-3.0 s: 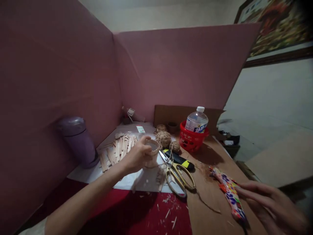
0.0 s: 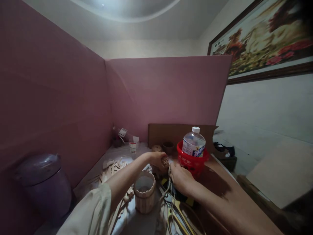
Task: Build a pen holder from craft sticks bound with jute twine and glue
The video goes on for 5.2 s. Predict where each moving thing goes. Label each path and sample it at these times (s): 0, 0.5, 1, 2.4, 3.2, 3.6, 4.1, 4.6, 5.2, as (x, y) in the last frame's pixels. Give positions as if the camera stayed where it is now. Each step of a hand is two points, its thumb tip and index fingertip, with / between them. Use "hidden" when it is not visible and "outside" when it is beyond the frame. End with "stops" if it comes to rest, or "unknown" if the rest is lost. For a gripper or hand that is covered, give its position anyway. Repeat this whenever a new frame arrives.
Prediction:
craft stick pen holder: (145, 192) (145, 192) (145, 192) (155, 202) (156, 183) (158, 188) (160, 186) (154, 179) (159, 182)
large jute twine ball: (159, 167) hidden hidden (134, 165) stops
small jute twine ball: (170, 166) hidden hidden (162, 161) hidden hidden hidden hidden hidden
left hand: (166, 159)/(166, 157) (151, 134)/(148, 131) (165, 158)/(160, 146) (154, 190)/(149, 176) (157, 191)/(155, 181) (162, 205)/(162, 187) (165, 208)/(165, 183) (151, 190)/(157, 182) (156, 197)/(161, 175)
right hand: (173, 174)/(171, 170) (153, 143)/(154, 139) (162, 160)/(162, 160) unknown

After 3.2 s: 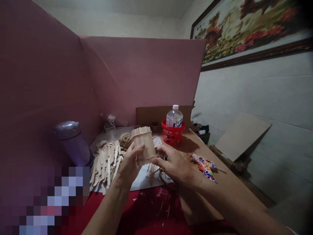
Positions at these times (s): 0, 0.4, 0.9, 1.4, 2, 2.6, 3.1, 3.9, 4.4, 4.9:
left hand: (145, 146)/(143, 141) (149, 153)/(148, 145) (150, 153)/(151, 143) (141, 147)/(145, 143) (144, 150)/(147, 138) (145, 150)/(146, 137) (149, 152)/(148, 139) (141, 149)/(140, 137) (138, 145)/(146, 137) (141, 152)/(139, 136)
right hand: (152, 158)/(155, 155) (150, 162)/(158, 165) (154, 152)/(158, 158) (155, 149)/(157, 153) (155, 149)/(160, 155) (155, 152)/(158, 155) (155, 151)/(159, 155) (151, 145)/(152, 148) (153, 151)/(156, 153) (155, 152)/(155, 153)

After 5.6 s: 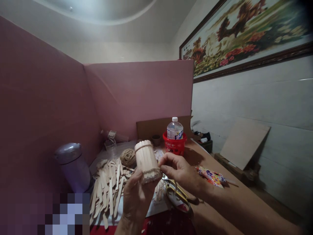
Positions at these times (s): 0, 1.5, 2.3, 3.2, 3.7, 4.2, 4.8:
craft stick pen holder: (147, 161) (149, 160) (148, 160) (150, 161) (152, 159) stops
left hand: (142, 170)/(145, 155) (144, 170)/(148, 155) (147, 170)/(147, 155) (147, 173)/(148, 155) (146, 168)/(149, 154) (150, 171)/(148, 151) (153, 169)/(151, 153)
right hand: (159, 167)/(160, 167) (158, 165)/(166, 169) (158, 165)/(165, 171) (160, 170)/(166, 174) (160, 167)/(167, 170) (163, 165)/(171, 170) (163, 167)/(169, 172)

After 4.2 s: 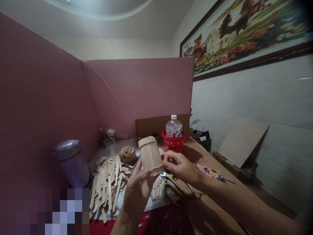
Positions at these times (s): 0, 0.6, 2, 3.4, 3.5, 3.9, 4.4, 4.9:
craft stick pen holder: (151, 156) (151, 156) (140, 153) stops
floral hot glue gun: (210, 172) (210, 172) (210, 172) (213, 179) (213, 177) (200, 168) (200, 168) (211, 174)
short jute twine offcut: (202, 193) (202, 193) (202, 193) (202, 193) (202, 193) (201, 192) (184, 201) outside
left hand: (148, 168)/(147, 148) (151, 166)/(149, 150) (144, 164)/(141, 156) (139, 160)/(137, 150) (139, 160)/(138, 150) stops
right hand: (161, 162)/(168, 167) (160, 164)/(167, 169) (156, 164)/(162, 167) (220, 180)/(207, 170) (221, 179)/(208, 171) (206, 185)/(200, 182) (194, 200)/(193, 209) (214, 180)/(221, 187)

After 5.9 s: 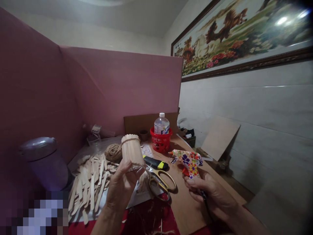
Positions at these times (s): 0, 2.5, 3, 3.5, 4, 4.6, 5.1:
floral hot glue gun: (188, 161) hidden (162, 167) (163, 166) (163, 165) (164, 165) (166, 160)
left hand: (132, 161)/(131, 150) (146, 168)/(127, 149) (147, 168)/(127, 149) (146, 169)/(128, 150) (146, 168)/(130, 148) stops

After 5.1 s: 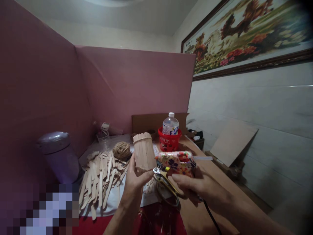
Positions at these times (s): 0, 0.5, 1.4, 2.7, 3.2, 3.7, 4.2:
craft stick pen holder: (144, 153) (145, 163) (149, 164) (143, 153) stops
floral hot glue gun: (177, 163) (184, 161) (186, 155) (171, 164) (175, 168) (176, 169) (173, 171)
left hand: (154, 168)/(141, 148) (147, 172)/(141, 158) (148, 166)/(142, 152) (159, 159)/(164, 161) (162, 164)/(165, 163) (166, 167)/(172, 162) (167, 169)/(168, 173)
right hand: (173, 173)/(182, 187) (193, 170)/(185, 171) (189, 162)/(182, 169) (168, 172)/(173, 180) (171, 178)/(166, 175) (173, 178)/(170, 178) (171, 181)/(173, 190)

